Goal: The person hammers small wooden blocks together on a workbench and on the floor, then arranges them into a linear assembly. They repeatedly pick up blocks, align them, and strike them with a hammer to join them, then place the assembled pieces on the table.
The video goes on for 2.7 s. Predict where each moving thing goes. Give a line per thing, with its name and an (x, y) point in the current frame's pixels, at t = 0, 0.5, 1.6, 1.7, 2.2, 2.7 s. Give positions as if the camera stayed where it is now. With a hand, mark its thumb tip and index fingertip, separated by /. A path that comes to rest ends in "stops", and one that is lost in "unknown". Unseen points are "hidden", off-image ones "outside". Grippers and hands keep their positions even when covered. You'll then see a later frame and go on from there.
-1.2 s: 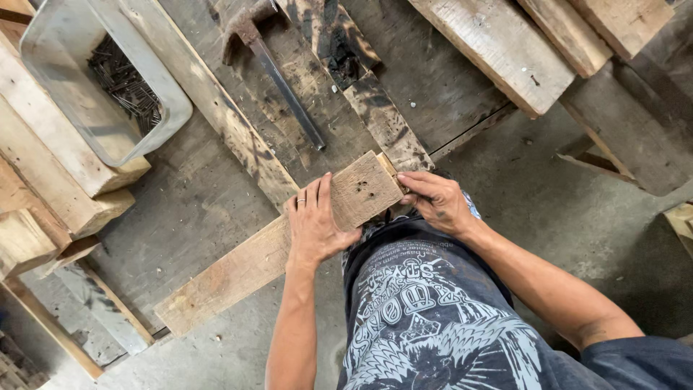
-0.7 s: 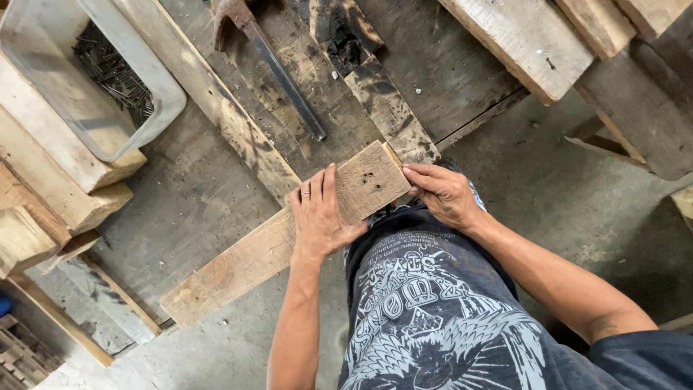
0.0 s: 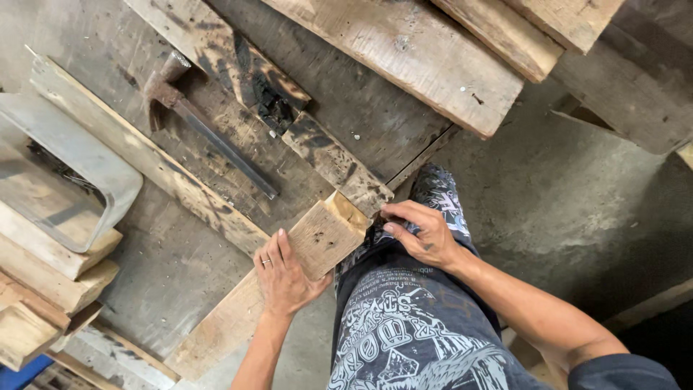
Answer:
left hand: (329, 272)/(280, 230) (329, 274)/(280, 234) (339, 270)/(287, 220) (339, 265)/(290, 213) (70, 189)/(55, 183) (96, 146)/(96, 138)
right hand: (386, 227)/(385, 210) (378, 235)/(377, 225) (339, 193)/(334, 185) (301, 189)/(294, 175) (269, 151)/(261, 120) (274, 152)/(265, 119)

